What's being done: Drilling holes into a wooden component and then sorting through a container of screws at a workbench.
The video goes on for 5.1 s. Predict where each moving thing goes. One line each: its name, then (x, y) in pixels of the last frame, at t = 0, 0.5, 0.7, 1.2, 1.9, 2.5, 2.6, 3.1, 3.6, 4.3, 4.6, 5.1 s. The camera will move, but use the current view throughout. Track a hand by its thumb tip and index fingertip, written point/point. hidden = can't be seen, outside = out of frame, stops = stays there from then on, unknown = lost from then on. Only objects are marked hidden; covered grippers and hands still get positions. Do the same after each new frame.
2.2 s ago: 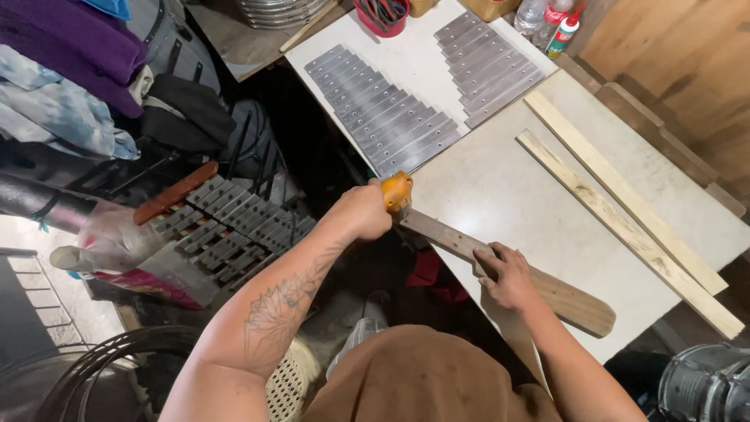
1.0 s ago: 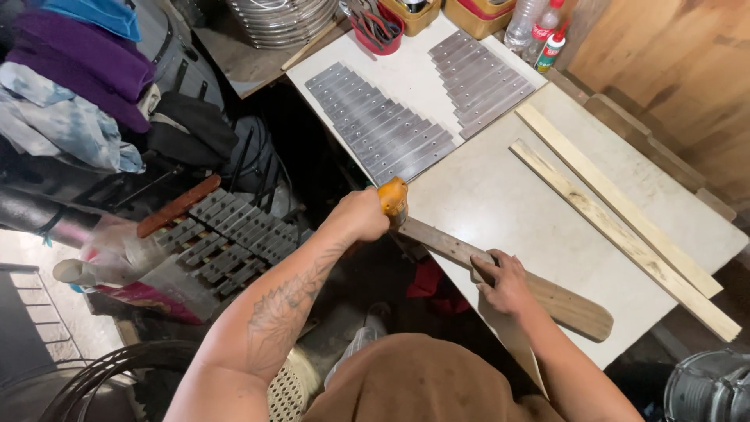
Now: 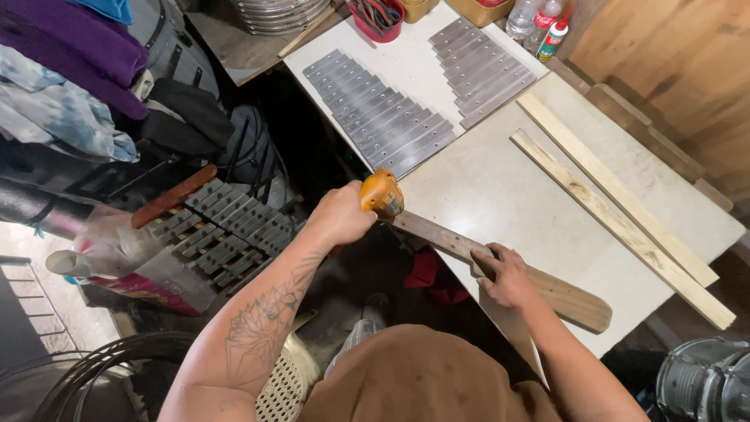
orange electric drill: (379, 193) (388, 191) (397, 193) (351, 162) (354, 199) (361, 206) (361, 208) (363, 208) (368, 202) stops
brown paddle-shaped wooden piece: (504, 268) (504, 268) (506, 268) (496, 265) (480, 272) (489, 255) stops
left hand: (374, 220)/(364, 201) (381, 216)/(371, 197) (389, 218)/(378, 192) (350, 190)/(333, 158) (348, 225)/(333, 195) (358, 234)/(344, 202) (356, 236)/(344, 205) (357, 234)/(345, 205) (361, 226)/(350, 200) stops
right hand: (479, 281)/(475, 251) (479, 281)/(474, 251) (479, 281)/(474, 252) (480, 282)/(480, 254) (476, 295)/(484, 263) (473, 265)/(466, 234) stops

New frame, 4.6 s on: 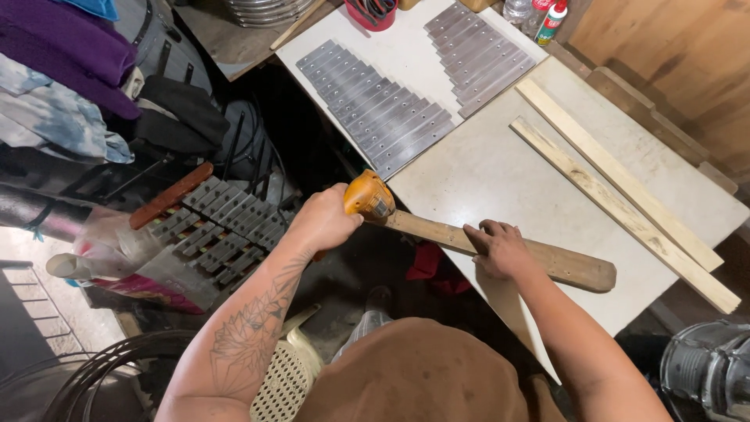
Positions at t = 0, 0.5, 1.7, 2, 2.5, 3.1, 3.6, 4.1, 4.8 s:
orange electric drill: (367, 196) (366, 195) (385, 197) (375, 191) (308, 177) (274, 195) (282, 205) (352, 228) (377, 237)
brown paddle-shaped wooden piece: (492, 246) (493, 246) (494, 247) (493, 247) (497, 251) (502, 256) (485, 240) (451, 237) (449, 237)
left hand: (358, 221)/(348, 194) (359, 220)/(349, 194) (377, 220)/(365, 200) (371, 220)/(355, 198) (306, 202)/(284, 178) (277, 221)/(257, 207) (283, 231)/(263, 215) (344, 254)/(331, 221) (371, 262)/(359, 229)
right hand: (474, 257)/(465, 226) (474, 257)/(465, 226) (474, 257)/(466, 227) (474, 257)/(465, 226) (484, 265)/(478, 234) (488, 273)/(482, 241) (473, 250)/(463, 227) (442, 254)/(436, 229) (438, 254)/(432, 226)

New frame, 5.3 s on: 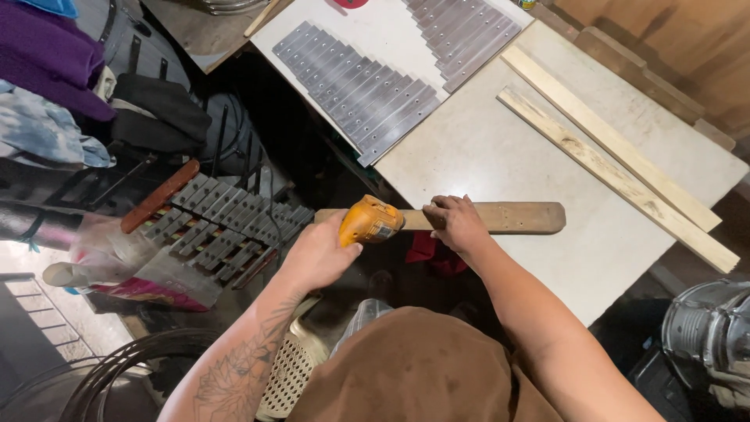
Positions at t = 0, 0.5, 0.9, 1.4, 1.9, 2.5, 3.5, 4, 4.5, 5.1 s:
orange electric drill: (368, 222) (394, 214) (399, 215) (395, 209) (387, 200) (373, 193) (387, 207) (393, 209) (400, 211) (385, 203)
left hand: (359, 246)/(347, 214) (385, 244)/(373, 212) (392, 244)/(380, 219) (384, 243)/(370, 211) (380, 229)/(366, 198) (366, 219)/(348, 186) (379, 233)/(365, 203) (386, 237)/(373, 210) (394, 236)/(379, 217) (382, 237)/(361, 200)
right hand: (432, 234)/(423, 208) (432, 234)/(424, 209) (432, 234)/(424, 209) (432, 234)/(425, 210) (433, 234)/(424, 210) (439, 234)/(432, 212) (439, 238)/(438, 207) (439, 239)/(435, 210) stops

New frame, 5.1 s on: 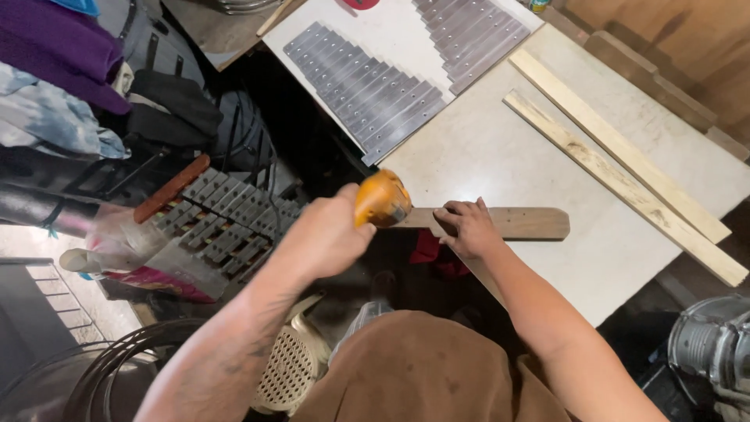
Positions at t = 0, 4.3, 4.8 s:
orange electric drill: (380, 200) (215, 36) (215, 36)
brown paddle-shaped wooden piece: (446, 220) (549, 262) (549, 262)
cream plastic stool: (289, 368) (472, 414) outside
left hand: (374, 234)/(357, 196) (324, 152)/(325, 145) unknown
right hand: (439, 241)/(434, 213) (414, 321)/(425, 330) unknown

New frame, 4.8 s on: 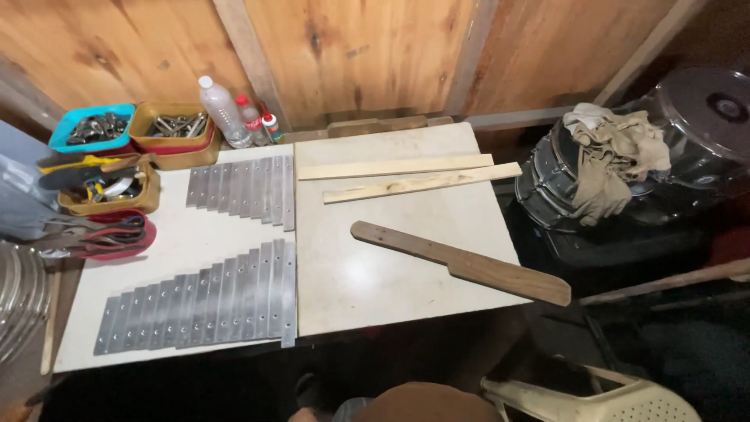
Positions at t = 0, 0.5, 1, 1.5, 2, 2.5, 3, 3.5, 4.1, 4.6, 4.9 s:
brown paddle-shaped wooden piece: (459, 260) (459, 260) (459, 260) (459, 260) (459, 260) (459, 260) (457, 261) (474, 249) (453, 260) (457, 256) (478, 248)
cream plastic stool: (541, 406) (601, 412) outside outside (587, 407) (692, 300) stops

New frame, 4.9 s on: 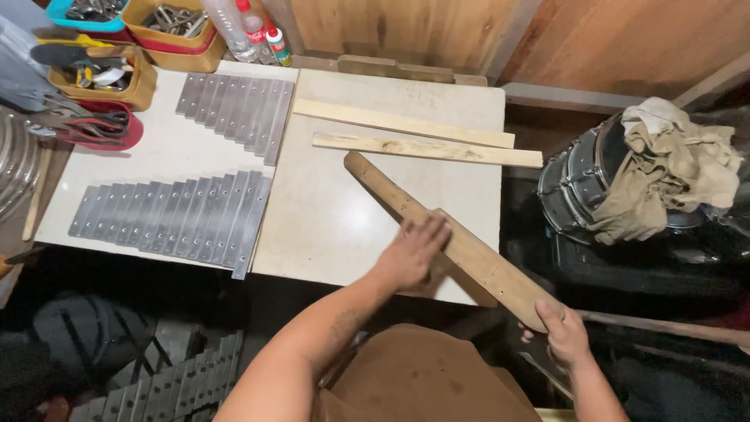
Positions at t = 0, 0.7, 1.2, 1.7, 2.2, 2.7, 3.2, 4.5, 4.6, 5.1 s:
brown paddle-shaped wooden piece: (449, 237) (481, 269) (475, 263) (469, 261) (465, 261) (468, 267) (465, 265) (430, 252) (428, 252) (423, 258)
left hand: (423, 264)/(449, 224) (396, 242)/(397, 215) (403, 234)/(408, 231) (377, 238)/(381, 245) (404, 225)/(404, 224) (423, 232)/(423, 246) (422, 235)/(421, 238) (383, 243)/(378, 203) (379, 240)/(371, 203) (350, 235)/(331, 200)
right hand: (538, 300)/(529, 308) (610, 345)/(613, 333) (605, 337)/(612, 321) (601, 335)/(606, 315) (593, 341)/(592, 314) (591, 344)/(589, 315) (589, 338)/(586, 311) (540, 335)/(546, 298) (534, 341)/(543, 301) (563, 341)/(542, 326)

